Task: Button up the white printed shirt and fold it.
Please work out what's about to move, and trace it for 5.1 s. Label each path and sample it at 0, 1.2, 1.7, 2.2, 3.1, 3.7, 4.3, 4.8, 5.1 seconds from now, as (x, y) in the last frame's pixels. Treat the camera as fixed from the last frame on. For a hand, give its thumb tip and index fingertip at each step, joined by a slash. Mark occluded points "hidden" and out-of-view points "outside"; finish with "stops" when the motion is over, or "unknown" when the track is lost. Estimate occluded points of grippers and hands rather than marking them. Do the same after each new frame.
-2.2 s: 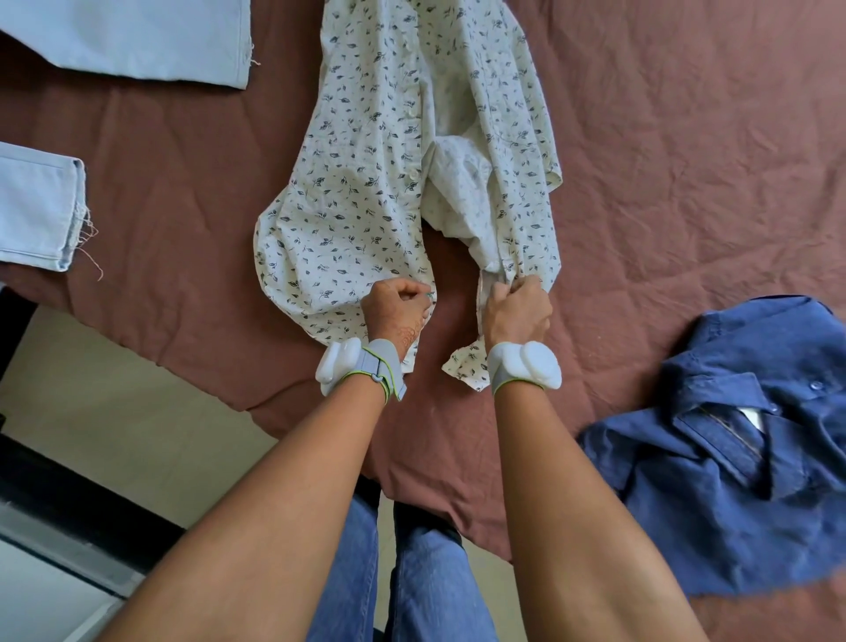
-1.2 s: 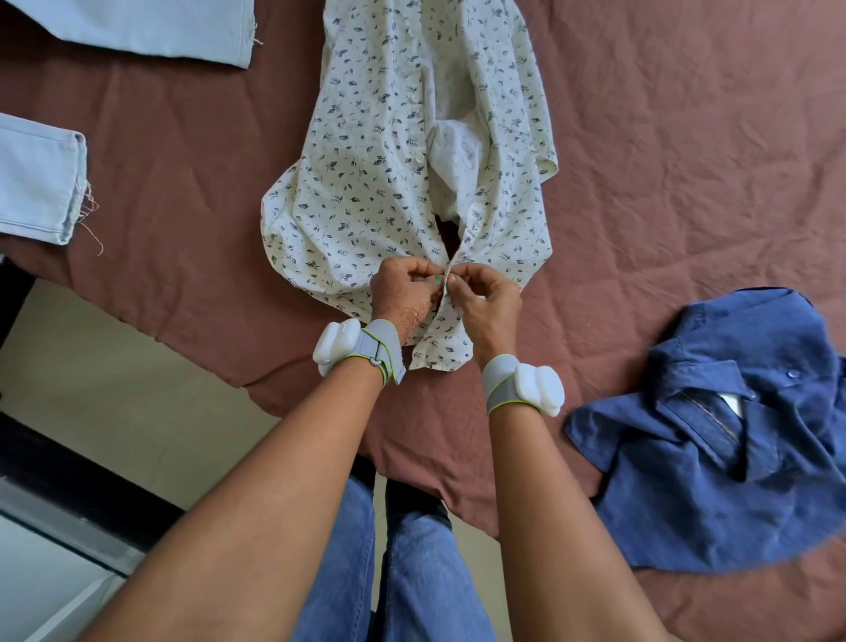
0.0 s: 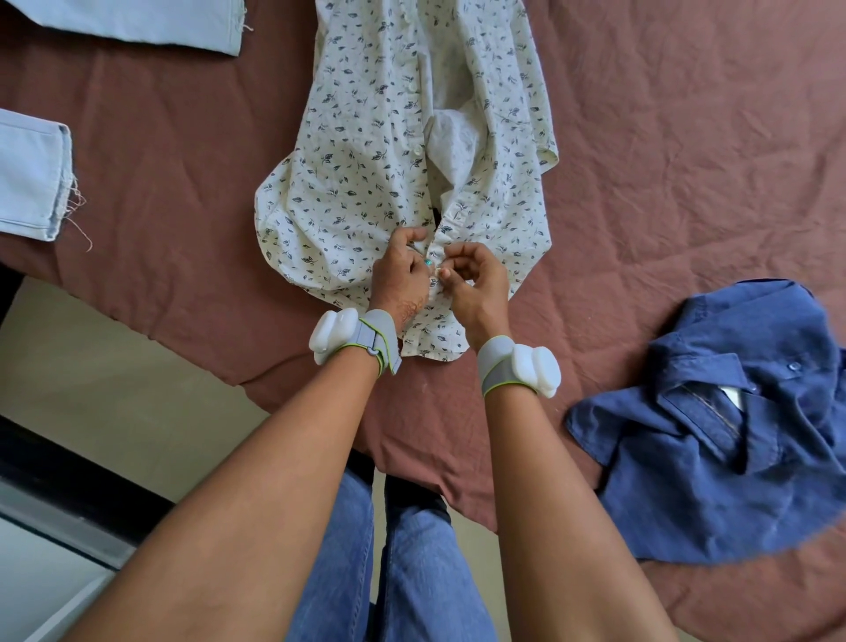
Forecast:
white printed short-sleeved shirt: (420, 106) (418, 95) (408, 43) (353, 25) hidden (374, 153) (389, 141) (391, 153) (396, 157)
left hand: (422, 262)/(424, 234) (296, 224)/(297, 232) (179, 29)/(193, 57) outside unknown
right hand: (445, 275)/(445, 253) (474, 296)/(495, 262) (647, 102)/(639, 104) outside unknown

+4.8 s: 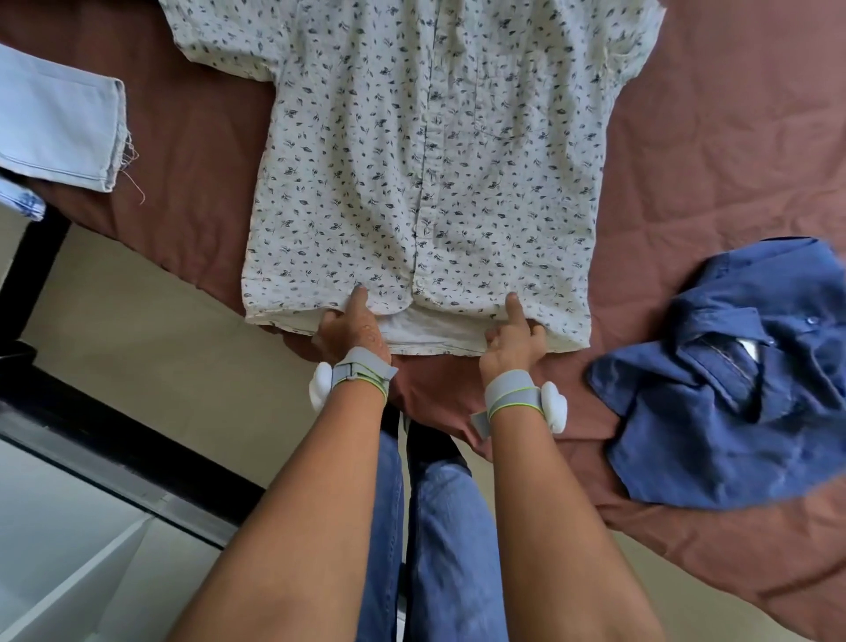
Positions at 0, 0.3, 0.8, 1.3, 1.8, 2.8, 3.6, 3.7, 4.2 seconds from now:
white printed short-sleeved shirt: (431, 106) (436, 109) (431, 113) (426, 117) (431, 131) stops
left hand: (365, 287)/(357, 308) (388, 309)/(360, 311) (398, 350)/(393, 370) (392, 227)/(409, 218) (410, 213)/(412, 223) (409, 226)/(420, 228) (420, 227)/(420, 234) (419, 228)/(421, 233) (421, 218)/(419, 220)
right hand: (501, 297)/(518, 316) (477, 300)/(500, 301) (461, 326)/(471, 351) (430, 237)/(434, 244) (433, 230)/(440, 234) (426, 220)/(423, 233) (439, 227)/(428, 226) (441, 235)/(428, 226) (428, 240)/(430, 223)

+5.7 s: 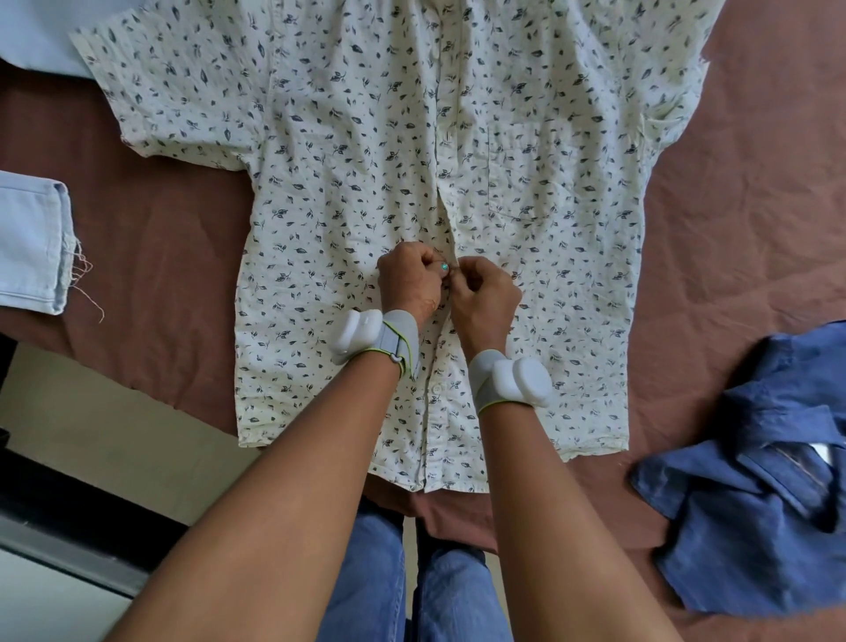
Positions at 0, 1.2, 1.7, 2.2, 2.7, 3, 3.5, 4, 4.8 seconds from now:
left hand: (441, 266)/(444, 267) (435, 262)/(433, 251) (417, 241)/(423, 223) (433, 182)/(441, 173) (427, 182)/(426, 185) (437, 192)/(437, 198) (446, 200)/(444, 199) (439, 197)/(437, 198) (417, 128)/(432, 115)
right hand: (456, 271)/(454, 266) (451, 266)/(446, 268) (470, 259)/(459, 249) (469, 203)/(473, 199) (459, 198)/(454, 205) (457, 203)/(453, 198) (452, 197)/(447, 206) (449, 209)/(447, 208) (441, 148)/(469, 136)

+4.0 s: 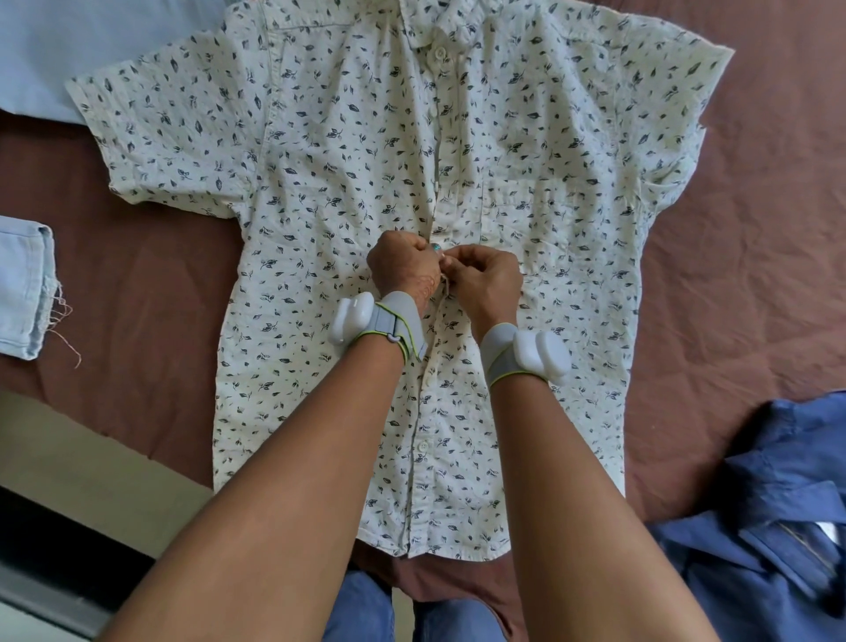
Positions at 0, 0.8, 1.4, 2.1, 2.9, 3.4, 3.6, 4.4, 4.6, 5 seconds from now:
left hand: (433, 250)/(431, 249) (412, 182)/(427, 169) (446, 177)/(448, 180) (448, 186)/(445, 179) (434, 180)/(435, 165) (435, 173)/(433, 162) (443, 175)/(434, 169) (406, 100)/(419, 86) (420, 96)/(429, 92) (423, 96)/(434, 103)
right hand: (442, 262)/(440, 260) (435, 202)/(465, 190) (460, 178)/(455, 175) (457, 186)/(455, 179) (451, 189)/(447, 175) (455, 195)/(443, 182) (455, 199)/(446, 184) (466, 132)/(467, 116) (445, 116)/(464, 106) (455, 104)/(446, 107)

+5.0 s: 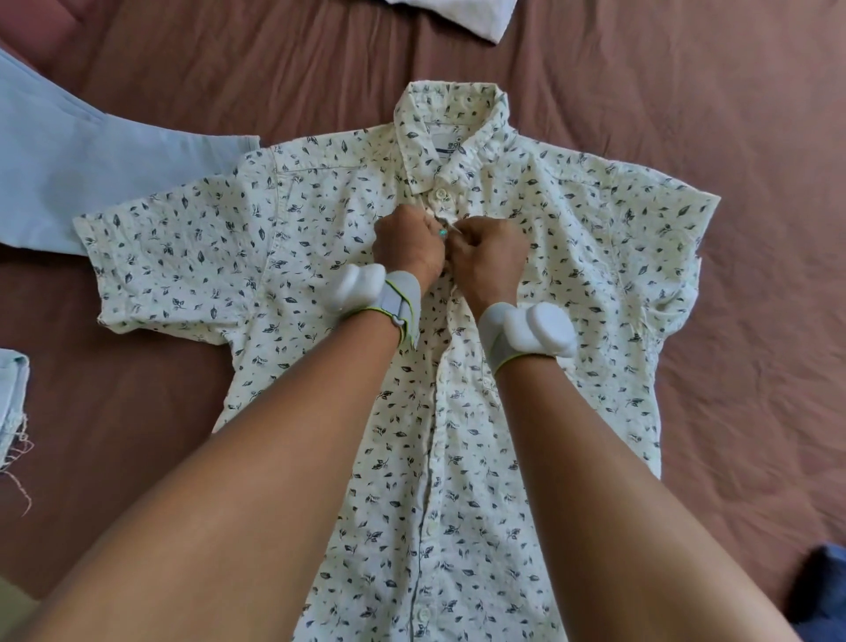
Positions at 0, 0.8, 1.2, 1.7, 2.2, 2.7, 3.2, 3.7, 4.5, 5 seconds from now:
white printed short-sleeved shirt: (440, 410) (440, 411) (441, 409) (442, 406) (442, 404) (439, 405) (440, 410) (436, 430) hidden hidden
left hand: (424, 228)/(435, 233) (444, 234)/(442, 233) (441, 233)/(433, 233) (441, 235)/(433, 235) (436, 225)/(427, 216) (419, 220)/(419, 203) (337, 175)/(330, 112) (306, 58)/(267, 94) unknown
right hand: (456, 236)/(447, 238) (451, 236)/(450, 237) (454, 243)/(455, 228) (463, 244)/(454, 228) (439, 251)/(447, 229) (440, 239)/(437, 237) (569, 192)/(595, 145) (710, 90)/(707, 95) unknown

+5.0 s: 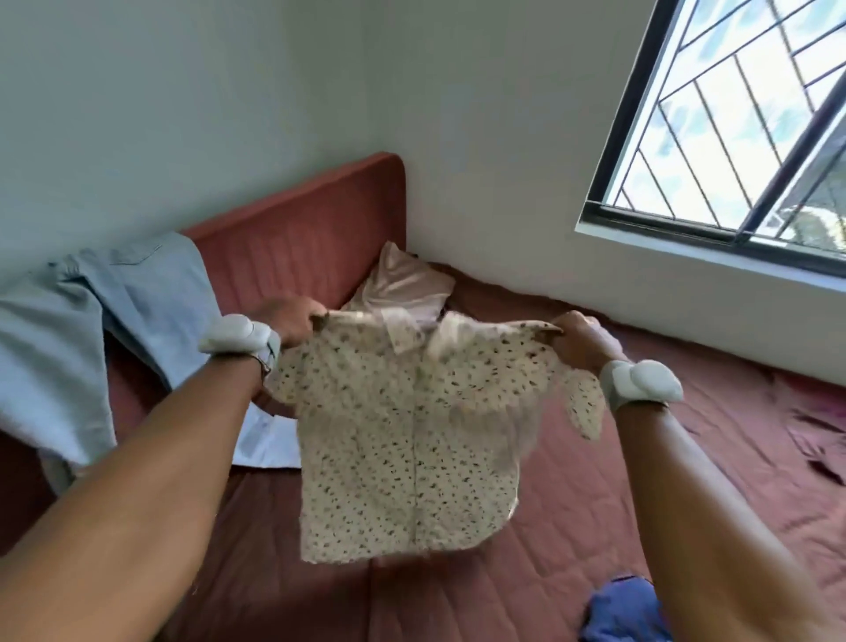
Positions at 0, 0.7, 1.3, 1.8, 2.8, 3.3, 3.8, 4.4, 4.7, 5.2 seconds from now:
white printed short-sleeved shirt: (416, 437) (449, 356) (466, 411) (420, 550) (410, 530) (403, 529) (400, 521) (399, 531) (397, 529) (392, 533)
left hand: (306, 334)/(320, 339) (379, 250)/(384, 245) (378, 370)/(371, 383) (292, 618)/(274, 592) (355, 549)/(368, 577) (437, 581)/(426, 549) (423, 562)/(407, 566) (373, 585)/(363, 574) (352, 619)/(326, 611) (331, 604)/(318, 583)
right hand: (536, 342)/(540, 350) (601, 276)/(595, 273) (587, 471)/(580, 443) outside outside/(354, 630) (476, 536)/(492, 521) (457, 477)/(467, 458) (429, 605)/(444, 617) outside outside/(435, 641)

